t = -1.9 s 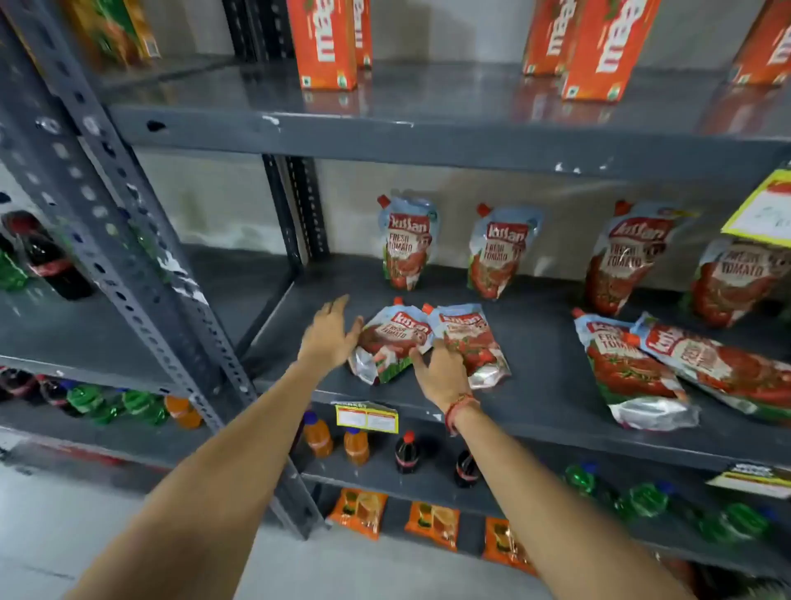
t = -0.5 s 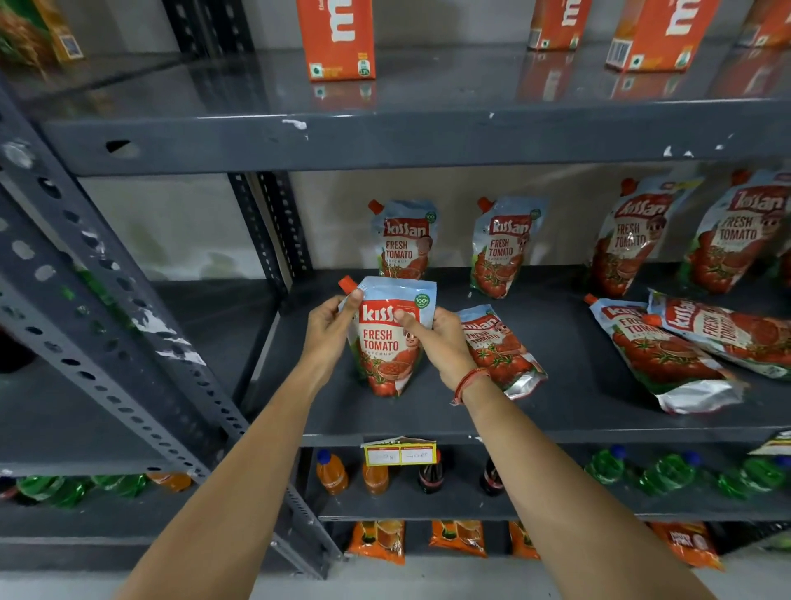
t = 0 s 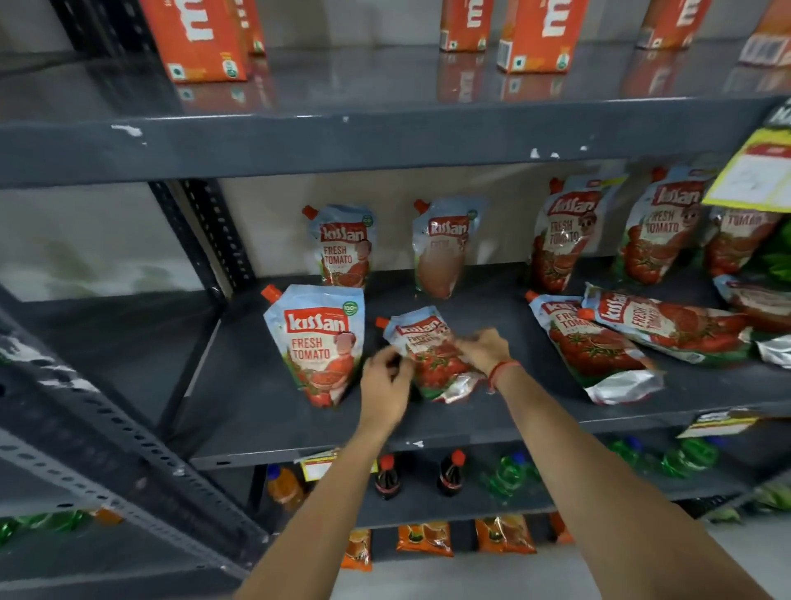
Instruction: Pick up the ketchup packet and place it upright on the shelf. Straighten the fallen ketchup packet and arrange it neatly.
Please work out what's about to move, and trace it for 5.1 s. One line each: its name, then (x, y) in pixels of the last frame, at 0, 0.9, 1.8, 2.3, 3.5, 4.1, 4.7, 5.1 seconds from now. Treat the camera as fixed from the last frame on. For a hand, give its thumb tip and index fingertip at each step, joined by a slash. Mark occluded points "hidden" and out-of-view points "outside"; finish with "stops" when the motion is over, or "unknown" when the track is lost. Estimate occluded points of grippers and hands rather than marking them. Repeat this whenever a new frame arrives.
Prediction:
small Kissan ketchup pouch: (430, 354) (438, 325) (430, 328) stops
large Kissan ketchup pouch: (592, 348) (592, 348) (581, 348) (544, 359) (564, 311) (554, 316) stops
large Kissan ketchup pouch: (667, 327) (667, 327) (667, 327) (667, 327) (667, 327) (643, 341) (686, 310) (713, 290)
left hand: (407, 358)/(405, 351) (409, 308)/(420, 307) (560, 327)/(548, 338) (517, 339)/(502, 350) (551, 307)/(524, 306) (618, 331)/(606, 336) (661, 259)/(664, 269) (687, 246)/(683, 250)
right hand: (446, 338)/(461, 346) (449, 321)/(450, 315) (622, 329)/(622, 338) (577, 338)/(571, 349) (646, 247)/(645, 246) (644, 310)/(652, 314) (701, 269)/(700, 281) (741, 245)/(753, 253)

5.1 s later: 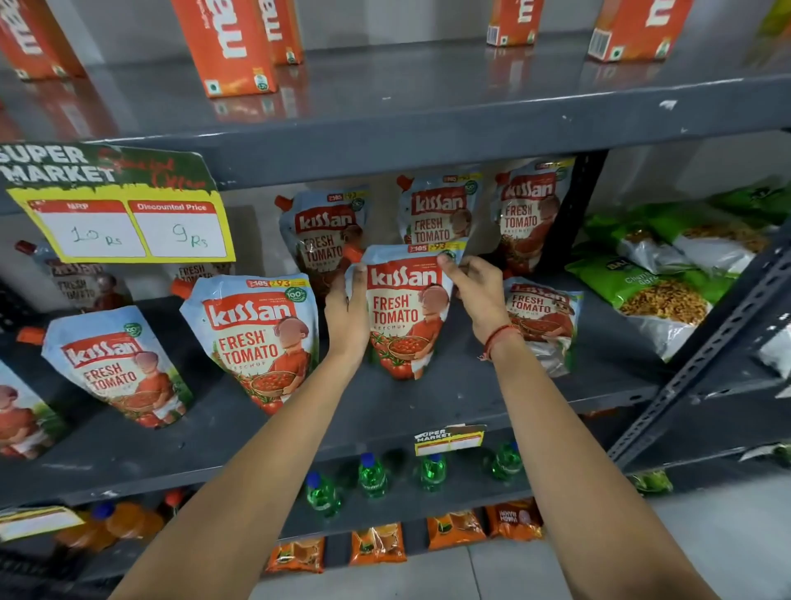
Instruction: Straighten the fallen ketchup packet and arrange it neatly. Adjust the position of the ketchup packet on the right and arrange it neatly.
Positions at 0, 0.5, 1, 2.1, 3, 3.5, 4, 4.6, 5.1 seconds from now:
large Kissan ketchup pouch: (407, 308) (401, 302) (401, 302) (401, 302) (401, 302) (401, 302) (402, 305) (484, 319) (493, 322)
large Kissan ketchup pouch: (544, 322) (531, 327) (516, 358) (580, 290) (613, 303) (627, 304) stops
left hand: (364, 266)/(372, 269) (481, 344)/(479, 322) (496, 322)/(479, 332) (574, 254)/(576, 268) (598, 364)/(568, 335) (542, 369)/(529, 343) (411, 357)/(388, 325) (473, 383)/(454, 348) (479, 386)/(457, 354)
right hand: (438, 258)/(443, 268) (540, 309)/(581, 316) (535, 327)/(546, 342) (643, 238)/(614, 249) (623, 316)/(618, 316) (611, 363)/(616, 362) (408, 343)/(421, 325) (488, 355)/(494, 346) (497, 361)/(502, 351)

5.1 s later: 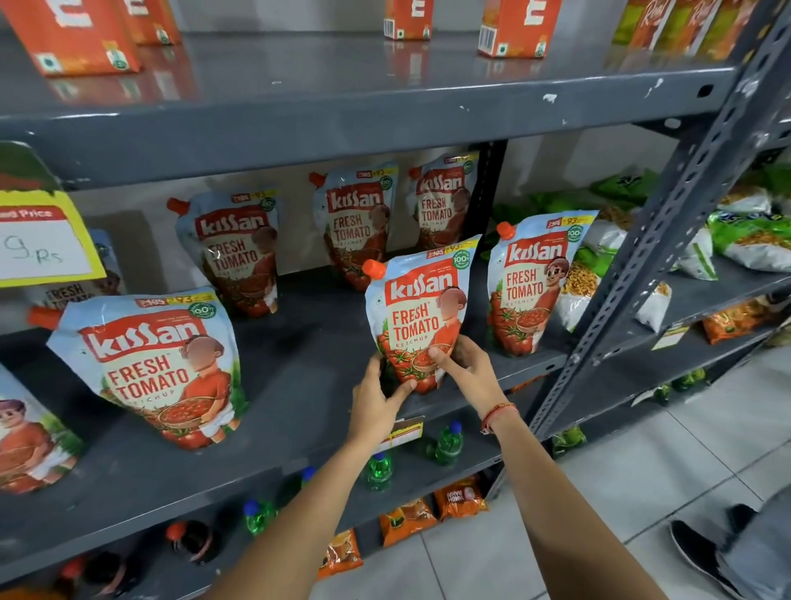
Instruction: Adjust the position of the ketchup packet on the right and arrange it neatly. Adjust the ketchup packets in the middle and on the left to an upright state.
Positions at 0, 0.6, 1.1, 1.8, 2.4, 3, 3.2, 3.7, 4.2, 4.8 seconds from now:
small Kissan ketchup pouch: (28, 433) (28, 433) (28, 433) (28, 433) (28, 433) (28, 433) (2, 412) (45, 435) (1, 455) (1, 455)
large Kissan ketchup pouch: (158, 367) (158, 367) (182, 360) (287, 352) (292, 346) (323, 344) stops
left hand: (413, 379)/(388, 351) (214, 439)/(218, 431) (190, 438)/(170, 395) (284, 430)/(258, 392) (277, 434)/(251, 392) outside (10, 482)/outside (40, 503)/(38, 475) outside outside
right hand: (427, 352)/(431, 342) (347, 380)/(367, 365) (186, 416)/(215, 386) (284, 411)/(303, 381) (281, 427)/(323, 374) (56, 488)/(125, 417) (7, 482)/(73, 410) (70, 495)/(100, 457) (60, 509)/(112, 465) outside

